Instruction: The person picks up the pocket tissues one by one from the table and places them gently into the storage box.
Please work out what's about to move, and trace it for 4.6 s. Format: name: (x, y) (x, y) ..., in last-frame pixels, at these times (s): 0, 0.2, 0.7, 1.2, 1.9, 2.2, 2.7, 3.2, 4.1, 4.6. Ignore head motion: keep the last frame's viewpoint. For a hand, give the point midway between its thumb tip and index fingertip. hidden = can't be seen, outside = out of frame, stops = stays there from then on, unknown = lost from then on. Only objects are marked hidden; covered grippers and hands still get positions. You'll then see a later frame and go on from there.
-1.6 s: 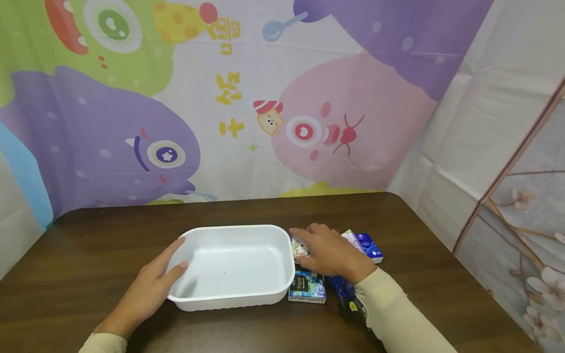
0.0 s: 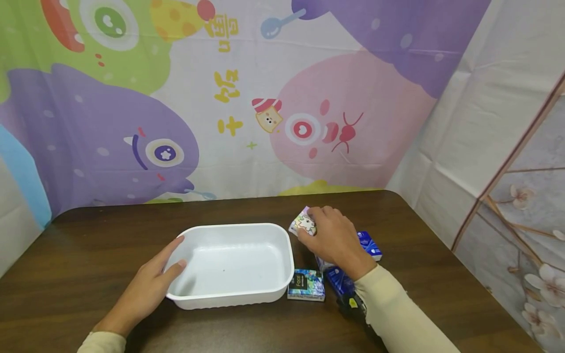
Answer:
purple tissue pack with white cartoon animal: (304, 224) (302, 221) (297, 221) (295, 223) (288, 227) (287, 228) (281, 236) (277, 240) (270, 265) (270, 269)
right hand: (301, 218) (299, 217) (294, 219) (291, 221) (284, 225) (283, 227) (276, 237) (272, 241) (266, 260) (264, 264)

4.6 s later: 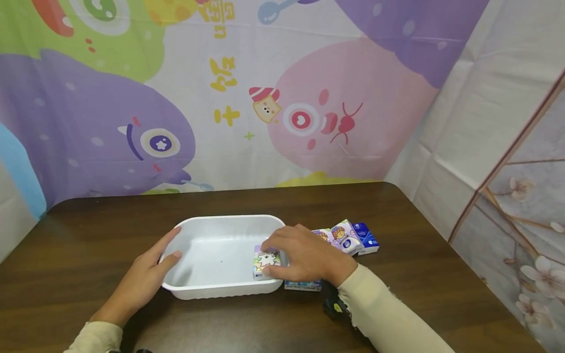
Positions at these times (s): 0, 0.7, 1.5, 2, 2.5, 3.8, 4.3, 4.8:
right hand: (261, 256) (261, 258) (264, 257) (264, 256) (263, 247) (289, 218) (298, 220) (305, 224)

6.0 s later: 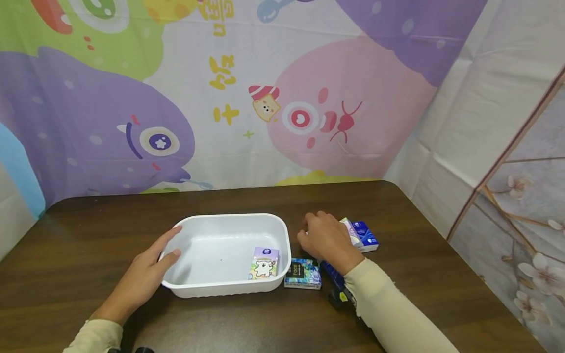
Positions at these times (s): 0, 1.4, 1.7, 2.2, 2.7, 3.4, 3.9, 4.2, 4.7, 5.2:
purple tissue pack with cartoon girl: hidden (311, 237) (310, 236) (309, 235) (307, 236) (303, 233) (302, 233) (301, 232) (299, 230) (296, 230)
right hand: (300, 226) (305, 230) (304, 230) (303, 229) (301, 225) (297, 217) (296, 217) (295, 216) stops

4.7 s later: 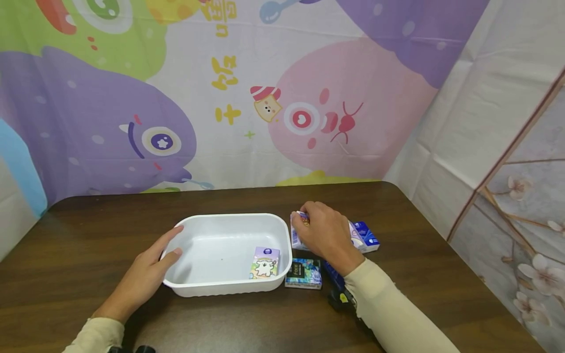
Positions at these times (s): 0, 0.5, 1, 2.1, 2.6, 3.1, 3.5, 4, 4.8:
purple tissue pack with cartoon girl: (300, 229) (297, 230) (296, 229) (290, 232) (286, 233) (281, 238) (278, 240) (277, 243) (273, 246)
right hand: (295, 214) (293, 214) (292, 214) (288, 214) (285, 215) (280, 219) (278, 221) (276, 223) (271, 226)

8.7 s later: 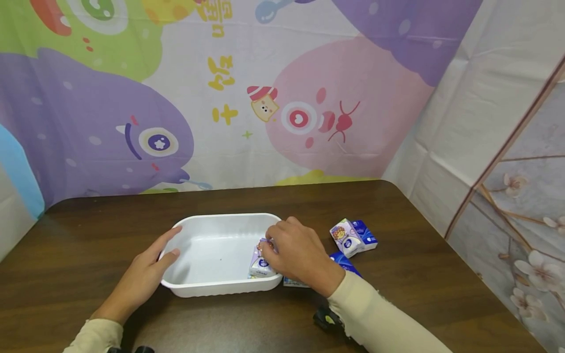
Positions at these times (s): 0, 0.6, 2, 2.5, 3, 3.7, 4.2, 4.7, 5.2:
right hand: (264, 239) (264, 240) (263, 240) (264, 240) (264, 237) (271, 232) (275, 227) (278, 225) (282, 221)

